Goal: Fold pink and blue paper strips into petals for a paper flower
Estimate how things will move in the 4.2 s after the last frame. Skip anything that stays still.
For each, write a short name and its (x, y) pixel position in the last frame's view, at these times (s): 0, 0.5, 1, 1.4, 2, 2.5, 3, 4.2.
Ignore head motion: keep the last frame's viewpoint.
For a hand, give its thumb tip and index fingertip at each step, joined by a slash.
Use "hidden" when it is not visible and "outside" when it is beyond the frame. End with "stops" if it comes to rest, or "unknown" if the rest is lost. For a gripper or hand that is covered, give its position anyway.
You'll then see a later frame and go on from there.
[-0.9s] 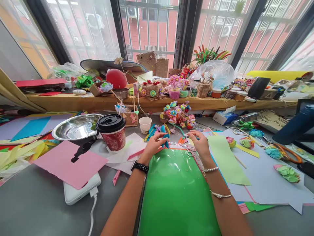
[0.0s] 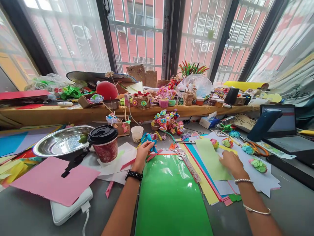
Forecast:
blue and pink folded paper petal bundle: (149, 142) (148, 143) (164, 153) (157, 156) (159, 156) (164, 160) stops
thin wooden stick: (215, 142) (208, 124) (159, 142) (153, 143) (160, 142) (161, 139) (165, 143) (164, 153)
left hand: (156, 143)/(154, 143) (155, 142)/(153, 143) (167, 154)/(166, 154) (158, 142)/(160, 141) (162, 148)/(162, 144) (164, 156)/(163, 153) (156, 144)/(158, 141) (162, 153)/(163, 154)
right hand: (220, 156)/(220, 154) (219, 142)/(219, 142) (183, 137)/(183, 136) (177, 137)/(175, 138) (168, 146)/(165, 148) (170, 143)/(169, 149) (170, 145)/(170, 148) (165, 153)/(163, 154)

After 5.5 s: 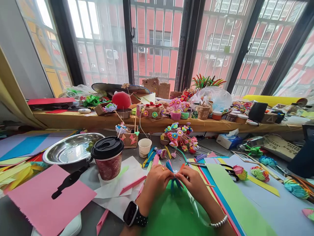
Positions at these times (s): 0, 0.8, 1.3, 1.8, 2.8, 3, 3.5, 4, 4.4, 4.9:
thin wooden stick: (184, 176) (184, 177) (186, 176) (184, 176) (174, 174) (173, 176) (173, 175) (175, 172) stops
left hand: (172, 176)/(174, 177) (175, 177)/(176, 178) (170, 176)/(176, 174) (170, 173)/(174, 177) (169, 163)/(173, 166) (174, 171)/(175, 170) (175, 171)/(176, 174) (176, 172)/(176, 170) (174, 170)/(173, 170) (175, 173)/(174, 172)

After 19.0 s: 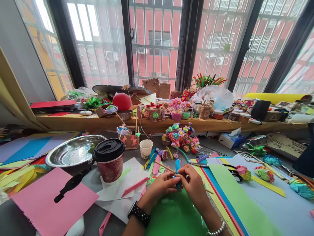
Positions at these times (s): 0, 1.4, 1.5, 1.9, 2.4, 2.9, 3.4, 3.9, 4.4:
blue and pink folded paper petal bundle: (178, 175) (174, 178) (175, 175) (177, 170) (176, 170) (170, 172) (178, 182) (179, 180) (175, 178)
thin wooden stick: (183, 176) (182, 169) (184, 166) (186, 165) (188, 164) (186, 169) (184, 169) (180, 171) (178, 176)
left hand: (180, 178)/(181, 176) (184, 182)/(182, 184) (184, 180)/(182, 178) (181, 176)/(178, 172) (173, 167)/(169, 164) (165, 160)/(166, 164) (176, 169)/(175, 172) (176, 170)/(173, 171) (173, 167)/(170, 167)
right hand: (179, 173)/(176, 176) (180, 173)/(180, 176) (181, 171)/(182, 176) (182, 170)/(185, 176) (183, 170)/(183, 167) (179, 178)/(178, 173) (179, 175)/(178, 175) (181, 175)/(182, 179) (180, 178)/(178, 180)

